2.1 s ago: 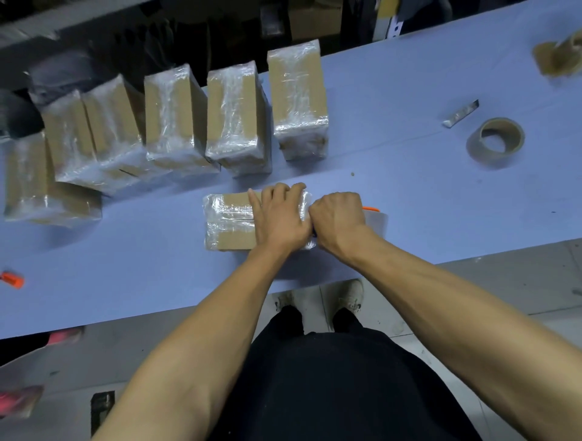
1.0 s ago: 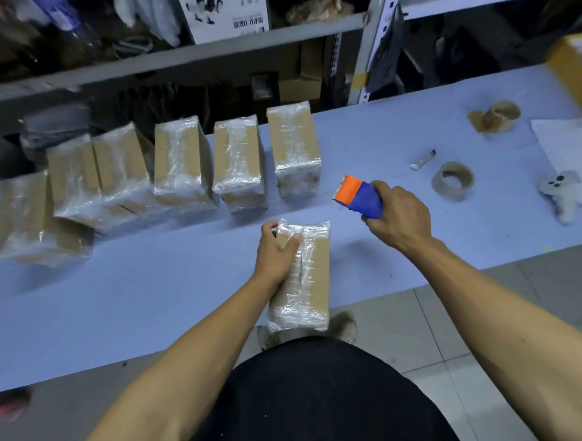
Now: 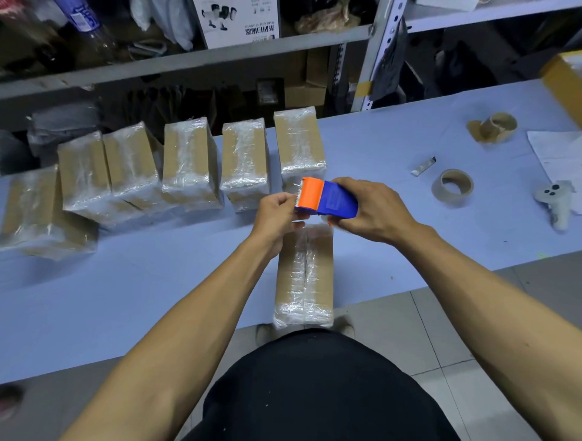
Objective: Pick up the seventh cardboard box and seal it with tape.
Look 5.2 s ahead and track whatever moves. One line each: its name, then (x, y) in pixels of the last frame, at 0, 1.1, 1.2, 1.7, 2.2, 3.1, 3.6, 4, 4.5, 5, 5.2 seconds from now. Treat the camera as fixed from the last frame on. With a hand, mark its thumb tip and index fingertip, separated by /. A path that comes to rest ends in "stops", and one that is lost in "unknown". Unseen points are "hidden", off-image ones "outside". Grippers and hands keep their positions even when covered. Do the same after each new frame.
taped cardboard box: (306, 276) (306, 276) (306, 276) (306, 272) (307, 274) (307, 262) (299, 232) (300, 233) (309, 239) (285, 243) (281, 253)
orange and blue tape dispenser: (331, 199) (363, 223) (363, 224) (398, 231) (387, 228) (365, 227) stops
left hand: (296, 197)/(303, 202) (267, 248)/(267, 252) (268, 220)/(274, 233) (304, 213)/(298, 236) (302, 216)/(301, 229) (288, 212)/(291, 212) (275, 201)/(271, 201) (282, 199)/(278, 188) (297, 215)/(289, 201) (255, 237)/(234, 225) (254, 245)/(246, 248)
right hand: (332, 217)/(332, 186) (358, 242)/(361, 216) (357, 241)/(362, 216) (394, 250)/(393, 226) (358, 233)/(350, 226) (320, 203)/(322, 217) (320, 193)/(322, 203) (303, 198)/(309, 182) (314, 178)/(307, 185) (314, 232)/(315, 230) (314, 228)/(322, 222)

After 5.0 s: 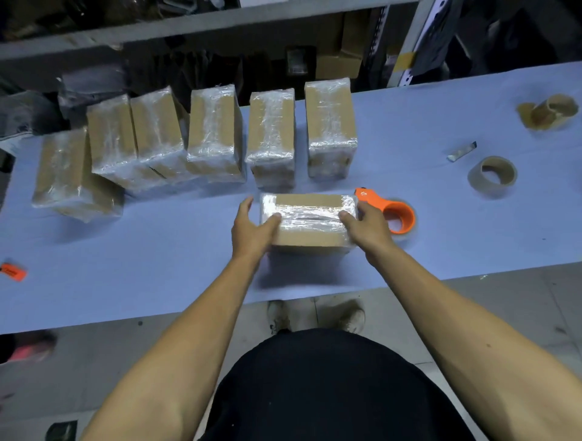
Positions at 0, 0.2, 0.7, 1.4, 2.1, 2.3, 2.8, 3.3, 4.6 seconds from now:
taped cardboard box: (308, 222) (304, 231) (314, 254) (328, 260) stops
orange and blue tape dispenser: (389, 211) (389, 211) (389, 209) (398, 174) (360, 168) (366, 182) (380, 205) (381, 207) (386, 207)
left hand: (278, 213)/(257, 200) (277, 221)/(268, 224) (313, 211)/(307, 200) (316, 211)/(303, 190) (316, 154)/(324, 164) (297, 170)/(303, 181) (288, 207)/(293, 217) (325, 201)/(319, 222) (312, 210)/(301, 209)
right hand: (340, 212)/(340, 211) (340, 208)/(348, 203) (367, 203)/(367, 196) (382, 189)/(399, 183) (357, 190)/(367, 160) (364, 203)/(380, 184) (380, 223)/(390, 205) (378, 225)/(388, 207) (372, 223)/(371, 201)

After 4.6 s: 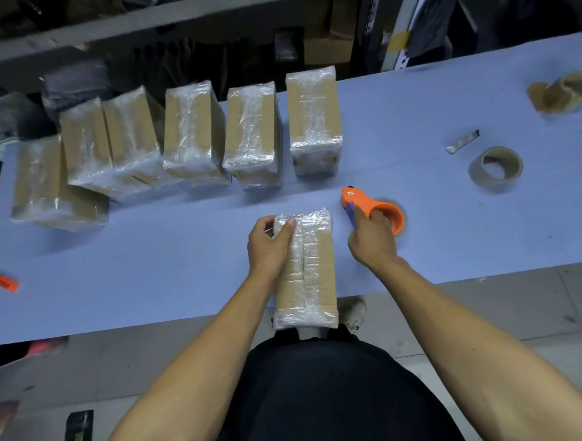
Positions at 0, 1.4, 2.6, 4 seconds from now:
taped cardboard box: (306, 270) (291, 242) (287, 235) (400, 95)
left hand: (292, 219)/(282, 217) (275, 207)/(265, 191) (278, 228)/(281, 219) (383, 91)/(368, 94)
right hand: (359, 229)/(359, 204) (299, 198)/(311, 169) (300, 232)/(302, 209) (408, 101)/(415, 90)

